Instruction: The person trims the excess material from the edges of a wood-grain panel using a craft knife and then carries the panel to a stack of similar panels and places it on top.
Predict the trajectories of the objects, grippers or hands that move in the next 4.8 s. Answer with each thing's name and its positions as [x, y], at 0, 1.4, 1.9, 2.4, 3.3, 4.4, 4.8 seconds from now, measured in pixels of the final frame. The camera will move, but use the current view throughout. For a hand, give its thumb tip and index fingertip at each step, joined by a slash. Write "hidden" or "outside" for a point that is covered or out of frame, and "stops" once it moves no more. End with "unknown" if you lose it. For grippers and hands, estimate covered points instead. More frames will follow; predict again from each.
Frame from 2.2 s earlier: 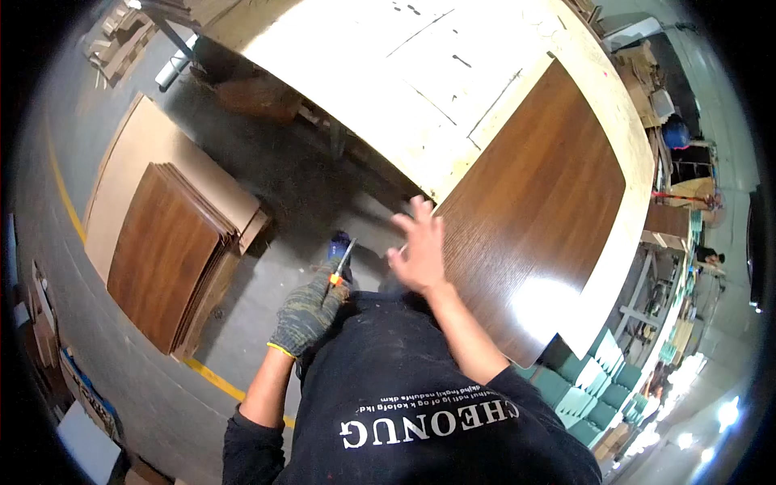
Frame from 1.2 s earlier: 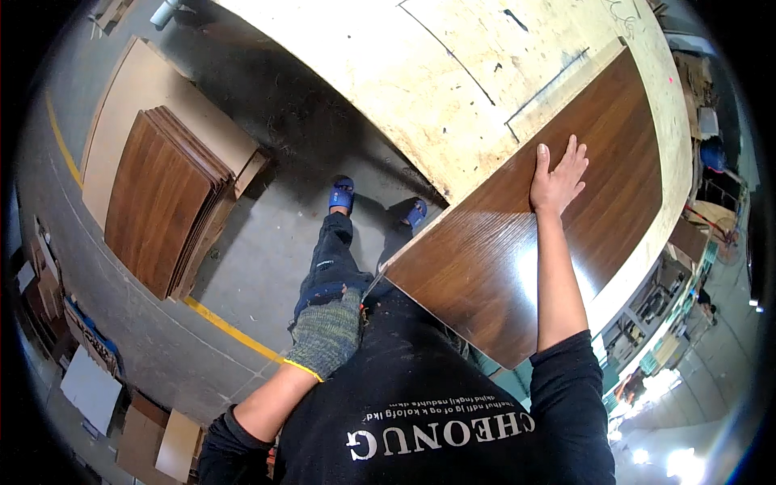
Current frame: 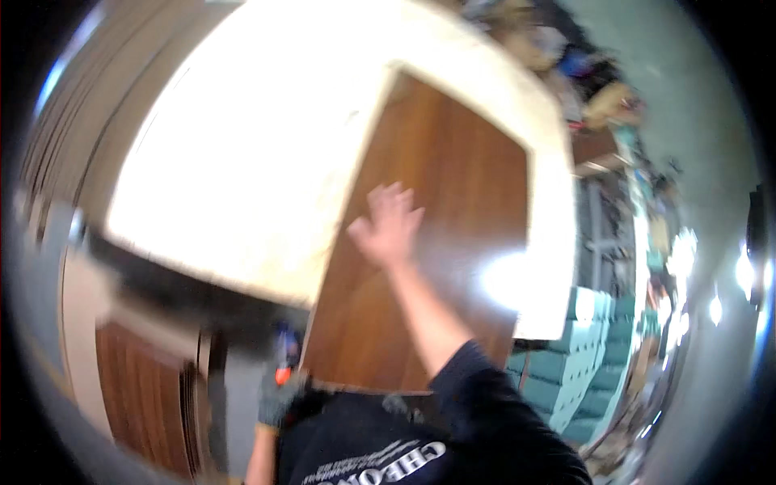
dark wood-grain panel: [430, 230] [661, 400] [563, 369] [503, 306] [492, 276] [485, 307] [481, 304]
orange craft knife: [283, 375] hidden hidden hidden [372, 441] [404, 416] [398, 415]
left hand: [306, 376]/[302, 378] [456, 403]/[457, 384] [460, 399]/[470, 375] [439, 445]/[427, 420] [384, 447]/[384, 450] [408, 419]/[385, 417] [401, 417]/[381, 411]
right hand: [359, 224]/[381, 191] outside/[599, 415] [529, 405]/[529, 388] [470, 393]/[470, 380] [415, 394]/[415, 397] [404, 372]/[387, 379] [407, 375]/[392, 379]

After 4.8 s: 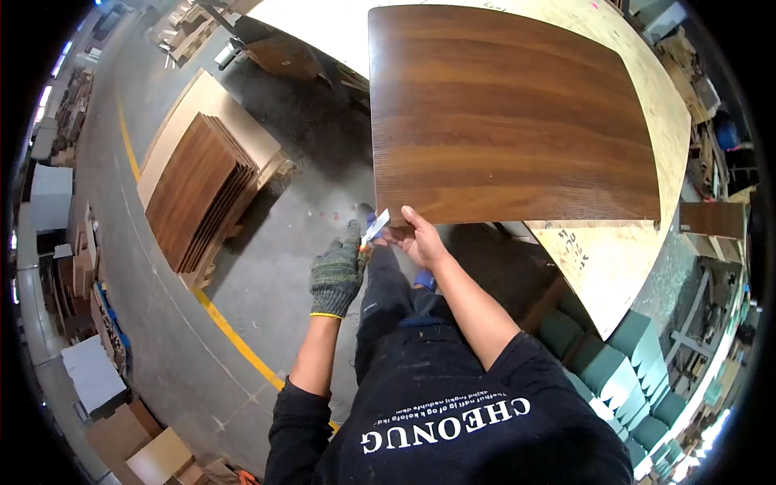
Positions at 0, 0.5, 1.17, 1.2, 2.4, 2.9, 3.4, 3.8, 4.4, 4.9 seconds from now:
dark wood-grain panel: [509, 119] [505, 118] [507, 127] [511, 132] [523, 175] [545, 195] [550, 198] [550, 198] [548, 197] [562, 200]
orange craft knife: [364, 245] [359, 162] [359, 103] [363, 114] [341, 124] [373, 225] [376, 228] [376, 206] [421, 158] [454, 140]
left hand: [364, 249]/[350, 224] [360, 169]/[352, 148] [365, 107]/[357, 100] [366, 118]/[360, 110] [348, 127]/[337, 111] [374, 232]/[364, 210] [373, 236]/[367, 214] [373, 214]/[373, 192] [419, 161]/[426, 142] [454, 150]/[451, 131]
right hand: [404, 207]/[389, 209] [402, 215]/[387, 215] [427, 257]/[410, 254] [435, 267]/[419, 263] [496, 320]/[499, 313] [553, 341]/[555, 336] [577, 340]/[577, 347] [575, 342]/[577, 350] [568, 346]/[569, 352] [567, 345]/[565, 351]

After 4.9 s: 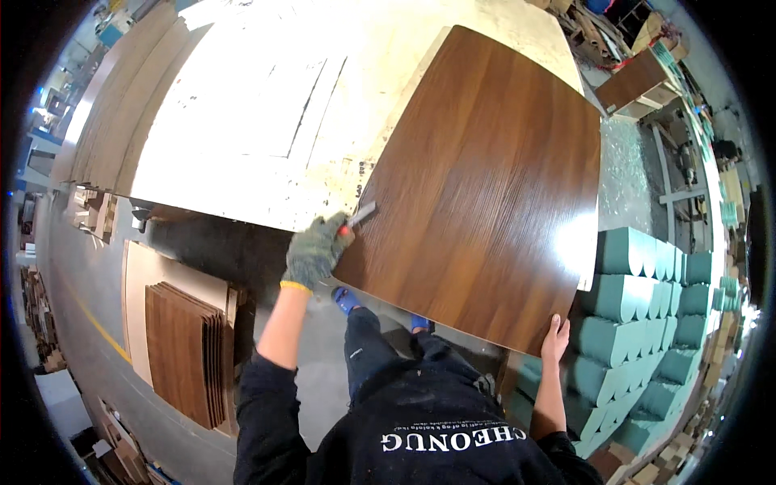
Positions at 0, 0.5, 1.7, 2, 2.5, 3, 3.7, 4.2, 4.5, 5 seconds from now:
dark wood-grain panel: [479, 194] [455, 212] [378, 188] [383, 186] [376, 180] [370, 175] [389, 211] [394, 210] [391, 211] [387, 208]
orange craft knife: [346, 228] [293, 307] [380, 343] [357, 325] [286, 267] [304, 315] [359, 315] [339, 306] [323, 301] [264, 275]
left hand: [350, 237]/[339, 220] [309, 312]/[304, 310] [385, 351]/[367, 340] [363, 332]/[348, 325] [289, 273]/[280, 267] [310, 319]/[300, 310] [365, 328]/[353, 322] [345, 315]/[335, 314] [329, 314]/[317, 308] [272, 279]/[261, 276]
right hand: [557, 316]/[561, 317] [534, 339]/[540, 331] [402, 344]/[398, 289] [402, 342]/[398, 290] unknown

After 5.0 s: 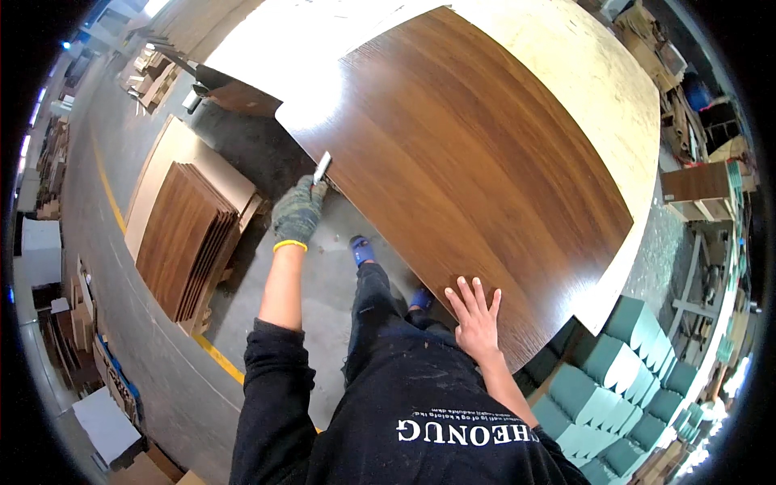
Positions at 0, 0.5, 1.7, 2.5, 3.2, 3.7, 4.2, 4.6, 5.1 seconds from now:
dark wood-grain panel: [461, 172] [460, 169] [466, 187] [481, 186] [508, 201] [498, 200] stops
orange craft knife: [315, 181] [358, 222] [307, 213] [275, 186] [337, 313] [362, 315] [360, 317] [350, 299] [353, 312]
left hand: [322, 187]/[311, 182] [358, 234]/[348, 223] [313, 220]/[301, 217] [290, 184]/[284, 178] [348, 312]/[333, 303] [367, 326]/[354, 311] [364, 326]/[353, 310] [355, 308]/[340, 294] [355, 322]/[345, 307]
right hand: [466, 323]/[450, 291] [457, 316]/[444, 282] [497, 331]/[484, 299] [500, 337]/[496, 304] [466, 323]/[486, 254] [434, 295]/[418, 253] stops

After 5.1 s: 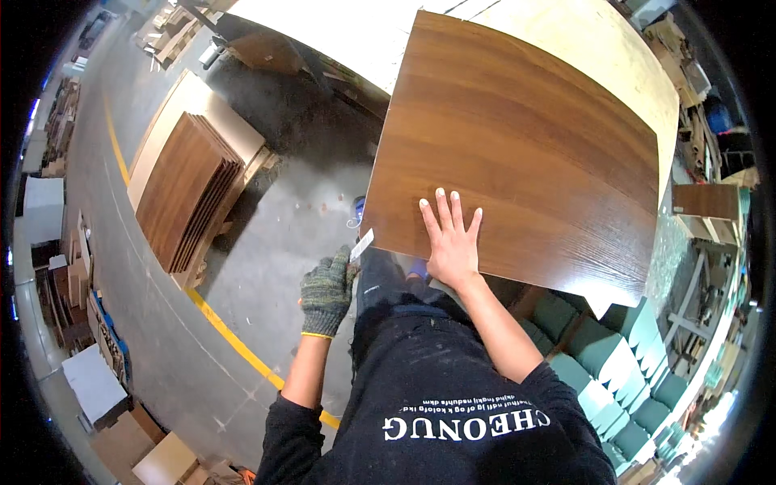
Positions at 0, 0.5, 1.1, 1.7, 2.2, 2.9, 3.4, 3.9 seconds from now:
dark wood-grain panel: [515, 158] [517, 154] [521, 154] [517, 154] [512, 150] [544, 174] [531, 152] [549, 148]
orange craft knife: [352, 257] [346, 234] [369, 142] [393, 78] [403, 31] [366, 108] [380, 174] [311, 229]
left hand: [353, 268]/[343, 251] [345, 245]/[340, 229] [361, 154]/[362, 137] [392, 84]/[384, 78] [405, 32]/[395, 32] [376, 115]/[370, 114] [402, 186]/[395, 189] [335, 234]/[338, 230]
right hand: [441, 248]/[426, 202] [441, 249]/[426, 204] [437, 254]/[423, 211] [435, 259]/[421, 217] [428, 264]/[416, 221] [537, 272]/[541, 272] [615, 254]/[607, 237] [496, 197]/[527, 172]

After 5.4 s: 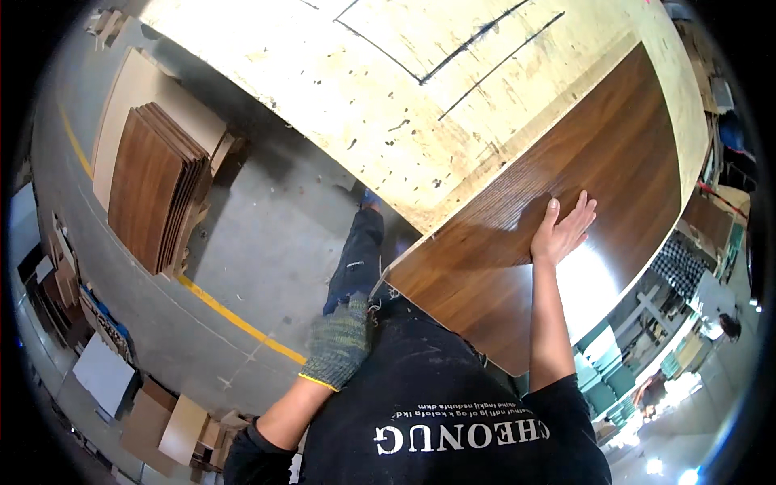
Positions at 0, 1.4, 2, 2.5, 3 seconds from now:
orange craft knife: [370, 299] [376, 279] [331, 278] hidden hidden
left hand: [370, 315]/[356, 305] [383, 293]/[364, 275] [340, 286]/[323, 269] [415, 301]/[419, 275] [442, 324]/[449, 306]

